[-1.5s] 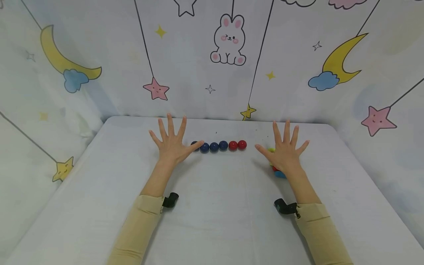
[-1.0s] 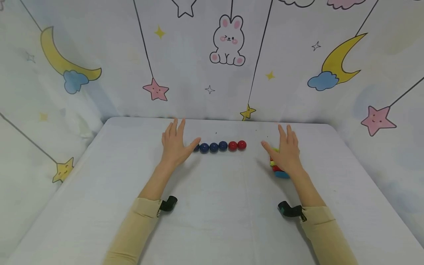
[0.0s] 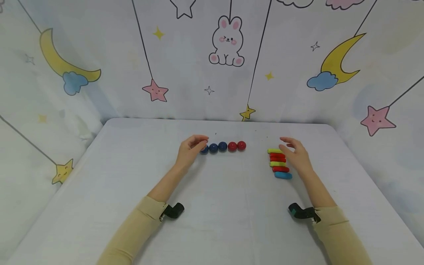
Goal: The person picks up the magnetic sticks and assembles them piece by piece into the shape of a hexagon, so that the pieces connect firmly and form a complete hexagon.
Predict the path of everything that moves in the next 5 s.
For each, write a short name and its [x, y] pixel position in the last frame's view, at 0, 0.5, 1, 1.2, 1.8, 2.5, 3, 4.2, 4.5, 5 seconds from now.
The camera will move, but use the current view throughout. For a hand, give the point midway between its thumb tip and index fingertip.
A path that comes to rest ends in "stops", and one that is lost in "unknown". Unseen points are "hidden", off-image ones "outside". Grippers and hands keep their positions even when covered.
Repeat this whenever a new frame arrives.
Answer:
red magnetic ball: [241, 146] [241, 146] [241, 146] [241, 146] [243, 145] [246, 150] [248, 155] [228, 175] [220, 180] [207, 186]
left hand: [208, 140] [224, 146] [239, 149] [244, 147] [247, 142] [251, 150] [252, 156] [231, 176] [222, 181] [208, 187]

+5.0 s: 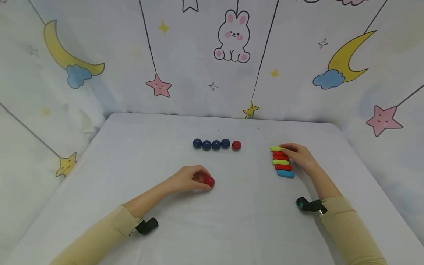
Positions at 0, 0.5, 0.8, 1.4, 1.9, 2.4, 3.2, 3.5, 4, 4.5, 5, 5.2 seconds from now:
red magnetic ball: [209, 183] [202, 185] stops
yellow magnetic stick: [278, 149] [278, 149] [277, 149] [264, 149] [252, 155] [238, 167] [217, 181] stops
left hand: [211, 183] [204, 187] stops
right hand: [284, 148] [283, 148] [281, 147] [267, 148] [255, 156] [240, 168] [218, 183] [216, 183] [219, 180] [238, 156] [241, 145] [239, 144]

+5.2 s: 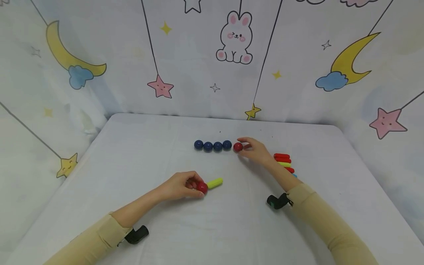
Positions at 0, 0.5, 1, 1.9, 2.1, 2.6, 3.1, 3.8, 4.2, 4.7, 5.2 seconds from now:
red magnetic ball: [238, 147] [236, 150] [234, 151] [228, 171] [226, 175] stops
red magnetic stick: [282, 155] [282, 155] [282, 155] [282, 155] [282, 155] [282, 155] [282, 155] [282, 155] [282, 155] [276, 153] [257, 158]
right hand: [240, 146] [239, 151] [235, 151] [230, 171] [227, 176] [227, 177] [228, 178] [254, 163] [286, 152] [277, 153] [258, 159]

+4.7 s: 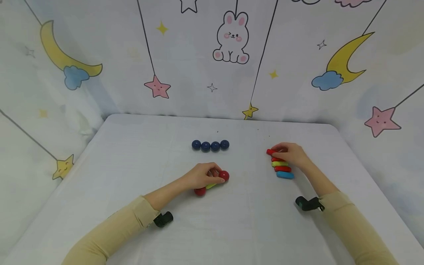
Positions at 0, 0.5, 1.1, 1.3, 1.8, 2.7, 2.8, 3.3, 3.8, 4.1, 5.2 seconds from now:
red magnetic ball: [200, 191] [200, 191] [200, 191] [200, 191] [196, 193] [190, 194] [190, 194] [189, 194] [185, 194] [184, 195] hidden
red magnetic ball: [224, 176] [224, 176] [224, 176] [224, 176] [220, 177] [216, 176] [216, 175] [215, 175] [211, 174] [210, 174] hidden
red magnetic stick: [273, 152] [255, 157] [240, 168] [236, 171] [233, 173] [228, 175] [228, 175] [227, 174] [222, 172] [221, 174] [222, 170]
dark blue magnetic ball: [225, 145] [225, 145] [225, 145] [225, 145] [225, 145] [225, 145] [225, 145] [228, 151] [234, 166] [232, 169] [232, 170]
left hand: [224, 178] [224, 178] [224, 178] [224, 178] [224, 178] [224, 179] [224, 179] [223, 178] [218, 177] [217, 177] [232, 172]
right hand: [275, 153] [255, 159] [239, 170] [235, 172] [232, 174] [230, 146] [228, 145] [229, 152] [235, 167] [233, 171] [247, 165]

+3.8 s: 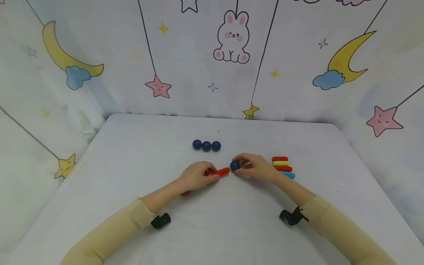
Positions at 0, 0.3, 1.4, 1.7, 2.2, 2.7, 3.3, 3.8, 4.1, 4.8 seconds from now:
red magnetic ball: [185, 194] [184, 194] hidden hidden hidden hidden hidden hidden [165, 188] [161, 188]
dark blue magnetic ball: [235, 166] [233, 169] [232, 170] [233, 170] [231, 170] [230, 171] [229, 171] [226, 172] [221, 171] [218, 170]
red magnetic stick: [280, 158] [280, 158] [280, 158] [280, 158] [276, 158] [263, 158] [243, 168] [240, 170] [234, 171] [231, 170]
left hand: [219, 176] [218, 177] [232, 171] [232, 171] [230, 172] [229, 172] [228, 173] stops
right hand: [236, 167] [234, 170] [247, 165] [275, 155] [280, 157] [265, 159] [244, 169] [239, 171] [235, 172] [217, 145]

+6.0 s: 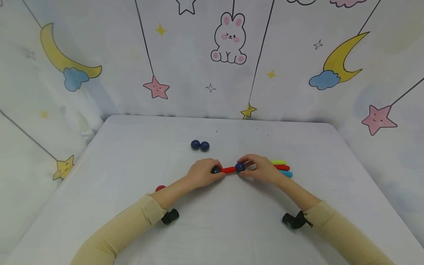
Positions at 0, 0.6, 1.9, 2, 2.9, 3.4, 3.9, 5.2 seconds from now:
red magnetic ball: [160, 188] [154, 190] [150, 191] [150, 191] [143, 192] [135, 194] [131, 194] [131, 194]
yellow magnetic stick: hidden [167, 186] [165, 186] [165, 186] [157, 187] [151, 189] [146, 189] [146, 189]
red magnetic ball: hidden [181, 178] [178, 179] [178, 179] [171, 181] [165, 183] [161, 183] [161, 183]
dark blue magnetic ball: [215, 170] hidden hidden hidden hidden [191, 173] [186, 174] [186, 174]
red magnetic stick: [228, 170] [224, 170] [223, 170] [223, 170] [217, 172] hidden hidden hidden
dark blue magnetic ball: [240, 167] [235, 169] [232, 170] [232, 170] [226, 172] [220, 170] [216, 170] [216, 169]
yellow magnetic stick: [278, 163] [278, 163] [269, 160] [264, 161] [238, 170] [233, 170] [229, 170] [228, 169]
dark blue magnetic ball: [205, 146] [205, 146] [205, 146] [205, 146] [205, 146] [205, 146] [205, 146] [242, 163]
left hand: [224, 174] [230, 171] [233, 172] [233, 172] [228, 173] [230, 174] [226, 173] [226, 172]
right hand: [241, 168] [237, 170] [268, 162] [263, 163] [239, 171] [234, 170] [215, 148] [242, 164]

